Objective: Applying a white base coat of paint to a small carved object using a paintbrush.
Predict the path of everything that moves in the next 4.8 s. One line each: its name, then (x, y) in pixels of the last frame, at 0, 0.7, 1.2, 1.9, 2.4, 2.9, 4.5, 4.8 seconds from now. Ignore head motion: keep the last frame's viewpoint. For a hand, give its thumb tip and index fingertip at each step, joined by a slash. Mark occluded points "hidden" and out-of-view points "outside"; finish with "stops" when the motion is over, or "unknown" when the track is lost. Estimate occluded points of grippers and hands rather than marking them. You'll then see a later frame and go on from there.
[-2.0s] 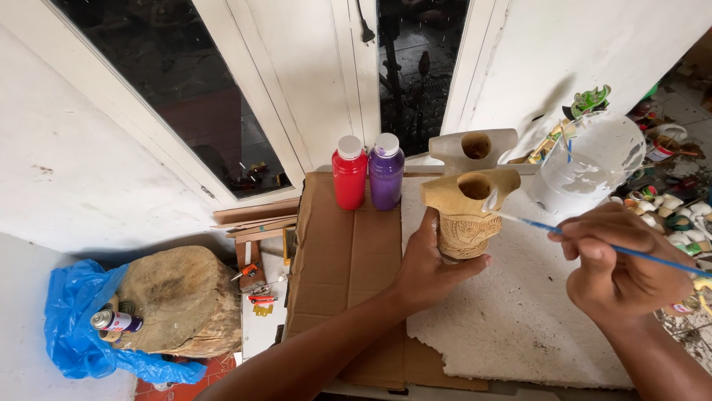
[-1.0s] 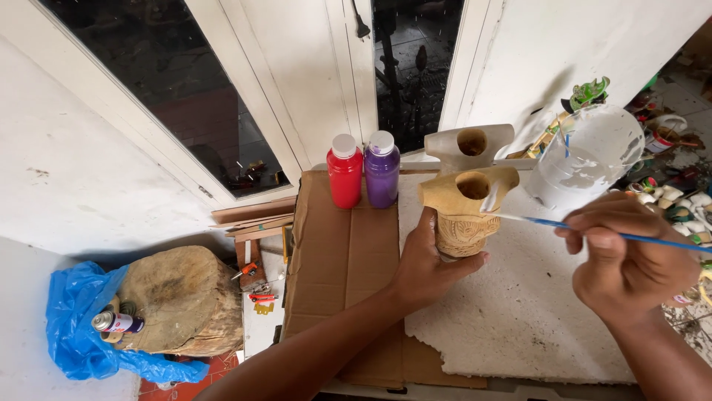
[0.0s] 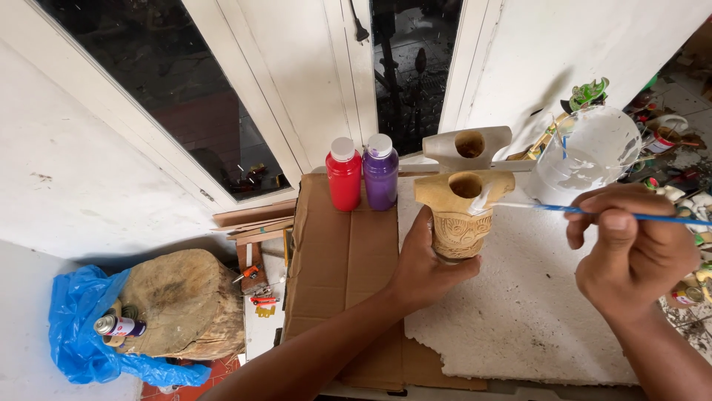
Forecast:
thin blue paintbrush: (603, 213) (597, 214) (598, 224) (607, 210) (608, 207) (610, 211) (662, 148) (642, 146)
right hand: (611, 209)/(599, 210) (598, 208)/(590, 207) (591, 213)/(586, 216) (612, 205)/(604, 206) (598, 199)/(589, 203) (603, 202)/(594, 208) (671, 133)/(670, 139) (624, 143)/(633, 154)

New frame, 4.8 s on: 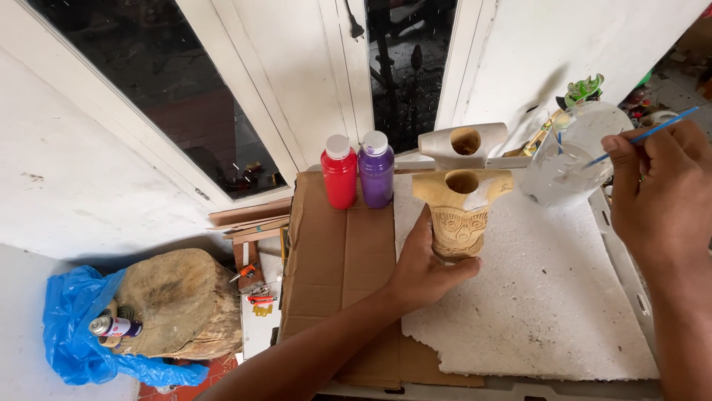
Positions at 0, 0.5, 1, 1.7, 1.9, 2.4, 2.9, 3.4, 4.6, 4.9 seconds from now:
thin blue paintbrush: (636, 139) (654, 156) (591, 220) (592, 233) (583, 231) (594, 221) (587, 223) (588, 223) (582, 226) (581, 226)
right hand: (618, 136)/(627, 148) (691, 163)/(666, 164) (568, 208)/(570, 209) (558, 218)/(555, 215) (553, 218)/(548, 212) (588, 212)/(574, 213) (572, 214)/(559, 213) (568, 212)/(556, 212) (561, 213)/(552, 212) (559, 215)/(551, 214)

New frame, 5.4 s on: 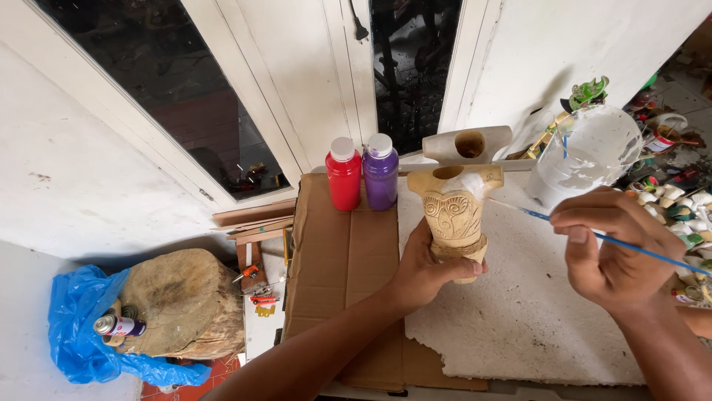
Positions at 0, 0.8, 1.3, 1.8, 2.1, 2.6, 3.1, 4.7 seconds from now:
carved tan wooden figure: (454, 211) (465, 216) (469, 221) (466, 220) (467, 221) (464, 219) stops
thin blue paintbrush: (599, 235) (607, 228) (612, 235) (607, 229) (612, 231) (611, 228) (610, 243) (673, 151)
left hand: (474, 271)/(471, 225) (476, 270)/(465, 220) (469, 262)/(458, 213) (468, 260)/(455, 209) (467, 259)/(455, 210) (467, 258)/(454, 211) (466, 260)/(451, 212) (469, 263)/(454, 224)
right hand: (573, 222)/(564, 228) (606, 220)/(588, 219) (619, 225)/(595, 228) (612, 222)/(589, 223) (608, 217)/(587, 218) (616, 219)/(592, 222) (616, 239)/(587, 236) outside/(705, 147)

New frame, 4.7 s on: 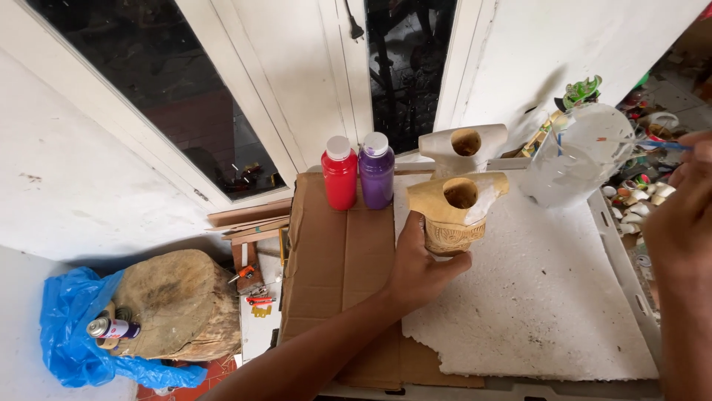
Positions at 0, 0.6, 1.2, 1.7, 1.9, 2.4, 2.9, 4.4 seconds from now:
thin blue paintbrush: (662, 145) (636, 144) (661, 163) (614, 239) (610, 244) (607, 248) (613, 236) (611, 239)
right hand: (709, 146)/(692, 140) (613, 140)/(632, 163) (693, 162)/(673, 160) (573, 221)/(584, 216) (576, 226)/(582, 227) (585, 235)/(587, 234) (582, 222)/(584, 226) (603, 228)/(599, 230)

